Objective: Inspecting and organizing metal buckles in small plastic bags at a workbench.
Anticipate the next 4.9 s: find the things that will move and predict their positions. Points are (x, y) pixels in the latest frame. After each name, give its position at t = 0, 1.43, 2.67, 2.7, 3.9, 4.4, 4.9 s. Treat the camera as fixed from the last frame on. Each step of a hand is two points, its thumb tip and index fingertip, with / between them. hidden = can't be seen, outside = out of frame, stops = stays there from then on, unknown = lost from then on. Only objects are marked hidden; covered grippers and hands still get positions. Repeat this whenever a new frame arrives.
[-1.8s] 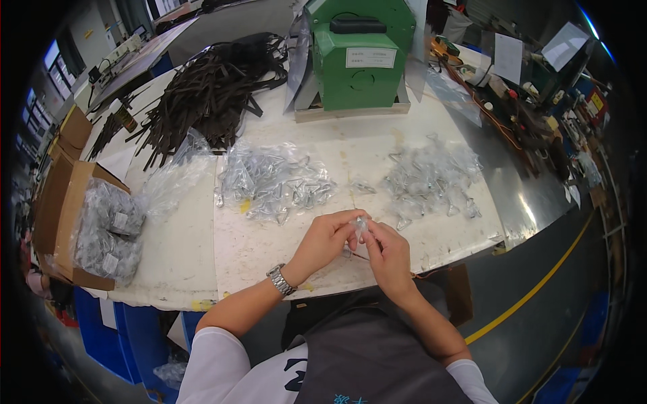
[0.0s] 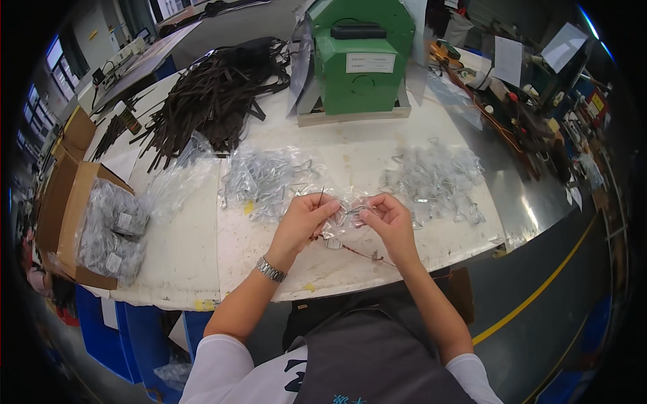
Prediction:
thin metal pick with red cord: (319, 232) (335, 243) (327, 223) (327, 223) (349, 253) (311, 225) (321, 232)
metal buckle in small plastic bag: (350, 213) (364, 217) (360, 248) (360, 248) (364, 230) hidden hidden
metal buckle in small plastic bag: hidden hidden hidden hidden (338, 207) (338, 202) (355, 212)
left hand: (336, 204)/(339, 210) (354, 217)/(351, 231) (354, 235)/(356, 232) (354, 235)/(357, 231) (354, 229)/(368, 211) (319, 189)/(329, 189) (332, 201)/(333, 191)
right hand: (364, 209)/(367, 207) (379, 204)/(362, 204) (368, 240)/(350, 248) (368, 241)/(349, 248) (369, 236)/(364, 231) (349, 204)/(355, 194) (367, 216)/(372, 215)

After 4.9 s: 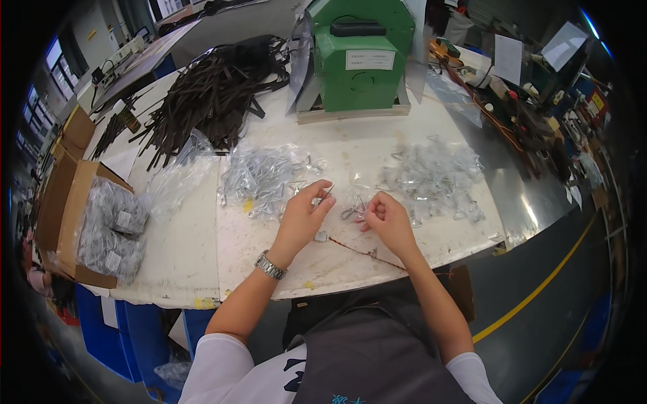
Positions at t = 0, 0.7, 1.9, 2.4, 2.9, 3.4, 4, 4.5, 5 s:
thin metal pick with red cord: (320, 230) (329, 232) (336, 224) (335, 223) (329, 214) (336, 228) (344, 253) (351, 252) (302, 216)
metal buckle in small plastic bag: (355, 210) (355, 226) (367, 219) (366, 223) (365, 233) (355, 240) (367, 248) (367, 240) (384, 185)
left hand: (332, 199)/(332, 189) (342, 205)/(340, 212) (359, 221)/(363, 224) (356, 224)/(361, 231) (350, 218)/(359, 216) (356, 227)/(355, 228) (357, 245)/(375, 233) (357, 237)/(369, 225) (305, 178)/(317, 178)
right hand: (367, 214)/(372, 213) (372, 224)/(363, 225) (372, 215)/(361, 213) (375, 217)/(364, 213) (377, 222)/(363, 229) (354, 248)/(354, 249) (373, 250)/(368, 256) (367, 244)/(359, 250) (380, 195)/(386, 176)

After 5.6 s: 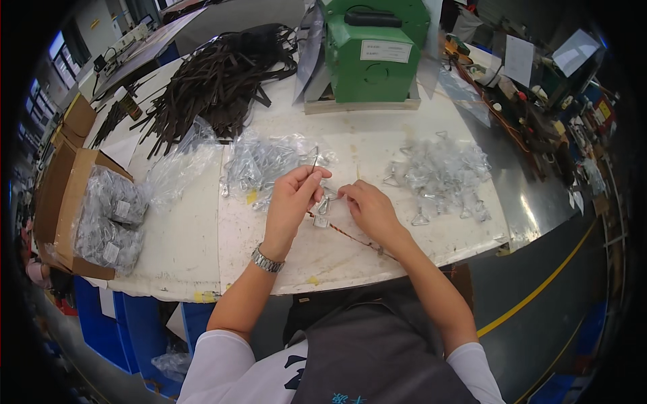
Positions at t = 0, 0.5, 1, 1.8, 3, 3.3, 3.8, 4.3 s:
thin metal pick with red cord: (312, 213) (335, 231) (335, 239) (340, 231) (344, 238) (345, 238) (345, 238) (338, 215)
metal buckle in small plastic bag: (335, 194) (357, 209) (357, 219) (376, 198) (377, 212) (379, 212) (371, 212) (366, 233)
left hand: (319, 173)/(330, 177) (341, 210)/(340, 188) (347, 212)/(348, 203) (353, 199)/(357, 207) (365, 214)/(367, 221) (364, 216)/(366, 222) (365, 218)/(367, 218) (361, 221)/(369, 218)
right hand: (349, 204)/(346, 201) (354, 213)/(363, 200) (357, 223)/(363, 200) (396, 191)/(394, 191) (399, 197)/(386, 201) (402, 200)/(385, 199) (379, 208)/(367, 206) (370, 229)/(354, 236)

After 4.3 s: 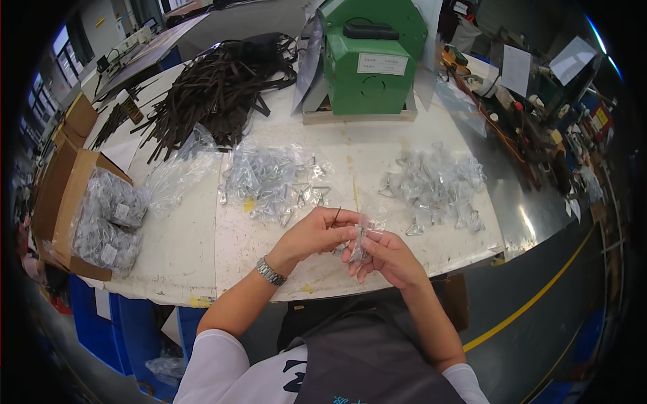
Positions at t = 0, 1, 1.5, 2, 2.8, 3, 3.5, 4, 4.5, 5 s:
thin metal pick with red cord: (335, 224) (348, 254) (345, 253) (320, 238) (304, 258) (308, 261) (341, 260) (329, 275) (332, 276) (328, 272)
metal buckle in small plastic bag: (319, 194) (319, 194) (319, 194) (341, 208) (333, 241) (340, 249) (354, 257) (357, 231) (347, 234) (344, 243)
left hand: (357, 230)/(364, 228) (349, 246)/(370, 234) (349, 230)/(353, 233) (323, 217)/(316, 208) (317, 230)/(318, 236) (322, 235)/(322, 238) (338, 240)/(340, 236) (337, 233)/(339, 235) (339, 245)/(345, 238) (338, 245)/(342, 251)
right hand: (366, 239)/(350, 245) (373, 251)/(367, 256) (365, 234)/(360, 243) (358, 231)/(359, 215) (342, 235)/(342, 234) (345, 249)/(344, 245) (351, 259)/(347, 259) (357, 215)/(342, 213) (361, 211)/(336, 209) (350, 234)/(338, 223)

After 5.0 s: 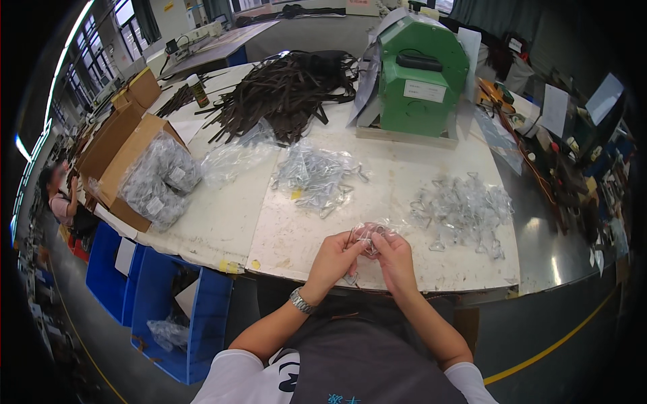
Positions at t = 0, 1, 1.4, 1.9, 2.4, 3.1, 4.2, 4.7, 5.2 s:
thin metal pick with red cord: (351, 265) (330, 268) (340, 281) (353, 273) (311, 245) (330, 244) (349, 267) (348, 269) (336, 259)
metal buckle in small plastic bag: (370, 238) (370, 250) (365, 260) (370, 255) (424, 204) hidden hidden hidden hidden
metal buckle in small plastic bag: hidden hidden hidden hidden hidden (353, 223) (366, 229) (371, 227) (376, 253)
left hand: (365, 241)/(368, 249) (351, 244)/(356, 233) (357, 262)/(375, 250) (360, 255)/(372, 240) (322, 206)/(319, 199) (337, 209)/(337, 212) (364, 237)/(370, 238) (364, 241)/(368, 241) (357, 239)/(353, 240)
right hand: (377, 233)/(369, 223) (380, 257)/(367, 262) (370, 260)/(361, 261) (369, 257)/(362, 257) (423, 227)/(421, 207) (361, 223)/(354, 217) (377, 221)/(366, 217) (384, 219)/(372, 216) (378, 251)/(368, 245)

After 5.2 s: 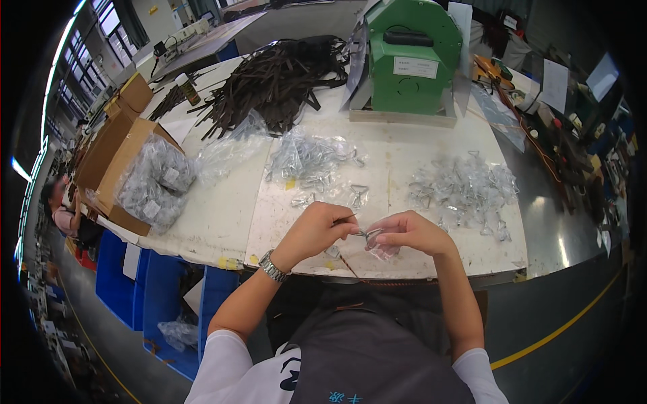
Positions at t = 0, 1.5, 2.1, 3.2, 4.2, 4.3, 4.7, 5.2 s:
thin metal pick with red cord: (335, 249) (356, 267) (342, 247) (357, 248) (318, 237) (314, 230) (332, 242) (346, 253)
metal buckle in small plastic bag: (376, 240) (374, 229) (365, 265) (371, 243) hidden hidden hidden hidden
metal buckle in small plastic bag: (333, 209) (333, 209) (333, 209) (333, 209) (342, 201) (348, 202) (363, 220) (369, 251)
left hand: (355, 227)/(352, 229) (370, 242)/(374, 245) (362, 251)/(366, 252) (359, 240)/(367, 223) (329, 210)/(324, 206) (330, 210)/(323, 209) (350, 219)/(348, 221) (359, 234)/(354, 233)
right hand: (378, 238)/(368, 233) (379, 229)/(361, 228) (371, 253)/(354, 266) (380, 243)/(377, 244) (368, 236)/(369, 216) (366, 230)/(369, 213) (367, 229)/(359, 227) (371, 248)/(363, 245)

